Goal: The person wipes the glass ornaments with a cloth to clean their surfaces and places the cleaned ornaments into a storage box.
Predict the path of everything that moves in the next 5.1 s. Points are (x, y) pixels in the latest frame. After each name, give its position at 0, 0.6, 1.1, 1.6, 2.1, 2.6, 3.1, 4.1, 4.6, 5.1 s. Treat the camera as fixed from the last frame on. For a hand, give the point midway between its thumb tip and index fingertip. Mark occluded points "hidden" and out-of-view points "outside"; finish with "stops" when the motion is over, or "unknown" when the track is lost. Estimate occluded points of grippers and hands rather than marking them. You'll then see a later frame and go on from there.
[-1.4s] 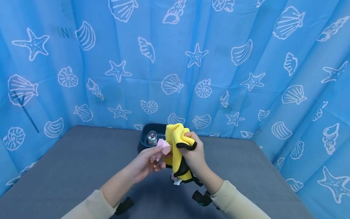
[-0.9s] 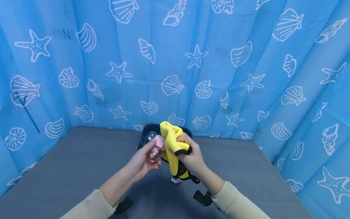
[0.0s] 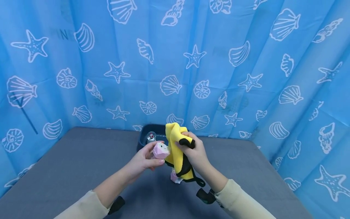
yellow cloth with black trim: (179, 151) (175, 158) (174, 161) (174, 159) (171, 159) (174, 159) (172, 165) (174, 160) stops
right hand: (180, 141) (174, 150) (174, 149) (176, 149) (172, 147) (175, 147) (172, 151) (173, 146) (173, 150) (175, 149)

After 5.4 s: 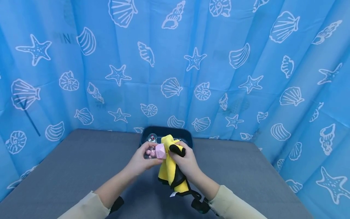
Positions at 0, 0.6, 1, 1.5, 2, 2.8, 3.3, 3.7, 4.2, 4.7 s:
yellow cloth with black trim: (172, 164) (172, 162) (180, 154) (200, 151) (206, 153) (208, 156) stops
small glass snow globe with pink base: (156, 151) (156, 152) (159, 152) (159, 137) (164, 136) (166, 143) stops
left hand: (164, 153) (160, 148) (160, 146) (164, 131) (169, 131) (171, 138) (171, 137) (170, 133) (162, 129) (159, 135)
right hand: (173, 150) (172, 148) (183, 141) (205, 138) (212, 140) (213, 143) (212, 144) (212, 143) (212, 143) (215, 143)

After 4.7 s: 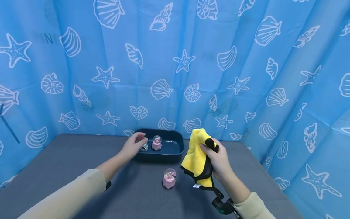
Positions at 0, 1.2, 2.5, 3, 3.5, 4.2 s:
yellow cloth with black trim: (199, 158) (200, 161) (199, 165) (198, 165) (187, 163) (171, 158)
glass snow globe with pink base and figurine: (169, 178) (169, 178) (169, 176) (166, 167) (157, 161) (153, 158)
left hand: (149, 137) (167, 173) (172, 178) (172, 173) (164, 165) (160, 160)
right hand: (204, 144) (207, 150) (206, 153) (204, 153) (191, 151) (175, 147)

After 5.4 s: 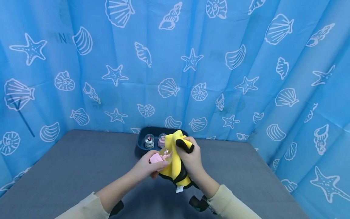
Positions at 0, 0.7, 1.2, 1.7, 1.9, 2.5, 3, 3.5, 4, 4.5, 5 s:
yellow cloth with black trim: (176, 158) (172, 155) (174, 159) (181, 153) (181, 152) (173, 158) (175, 158) (182, 155) (176, 157) (176, 159) (183, 154)
left hand: (168, 160) (167, 153) (170, 156) (168, 152) (165, 150) (167, 151) (173, 156) (172, 155) (170, 153) (174, 158) (173, 157)
right hand: (182, 144) (172, 150) (176, 149) (185, 141) (184, 142) (172, 154) (177, 151) (185, 143) (176, 148) (177, 150) (187, 141)

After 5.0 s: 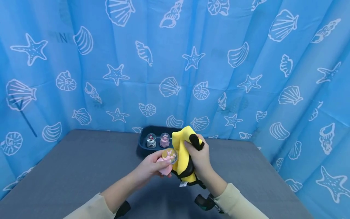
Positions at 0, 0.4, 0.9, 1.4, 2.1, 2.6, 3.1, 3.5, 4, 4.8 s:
yellow cloth with black trim: (185, 155) (178, 158) (178, 158) (182, 155) (176, 161) (181, 160) (178, 166) (177, 164) (178, 163) (178, 153)
glass snow globe with pink base and figurine: (167, 162) (165, 158) (165, 162) (163, 159) (161, 161) (164, 162) (162, 153) (162, 152) (162, 153) (160, 143)
left hand: (175, 157) (170, 151) (172, 152) (169, 149) (167, 147) (169, 152) (166, 151) (169, 151) (168, 153) (162, 140)
right hand: (189, 141) (180, 150) (181, 147) (187, 143) (176, 156) (184, 148) (183, 149) (182, 147) (183, 147) (181, 138)

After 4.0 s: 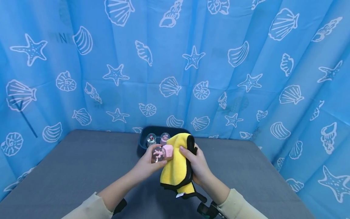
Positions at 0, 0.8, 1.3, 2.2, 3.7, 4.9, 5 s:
yellow cloth with black trim: (178, 163) (178, 153) (173, 153) (173, 155) stops
glass snow globe with pink base and figurine: (162, 153) (160, 143) (158, 142) (159, 145) (157, 149) stops
left hand: (168, 153) (162, 140) (165, 136) (162, 141) (166, 148) stops
right hand: (184, 147) (181, 138) (171, 140) (178, 141) (173, 145) (181, 144) (181, 144)

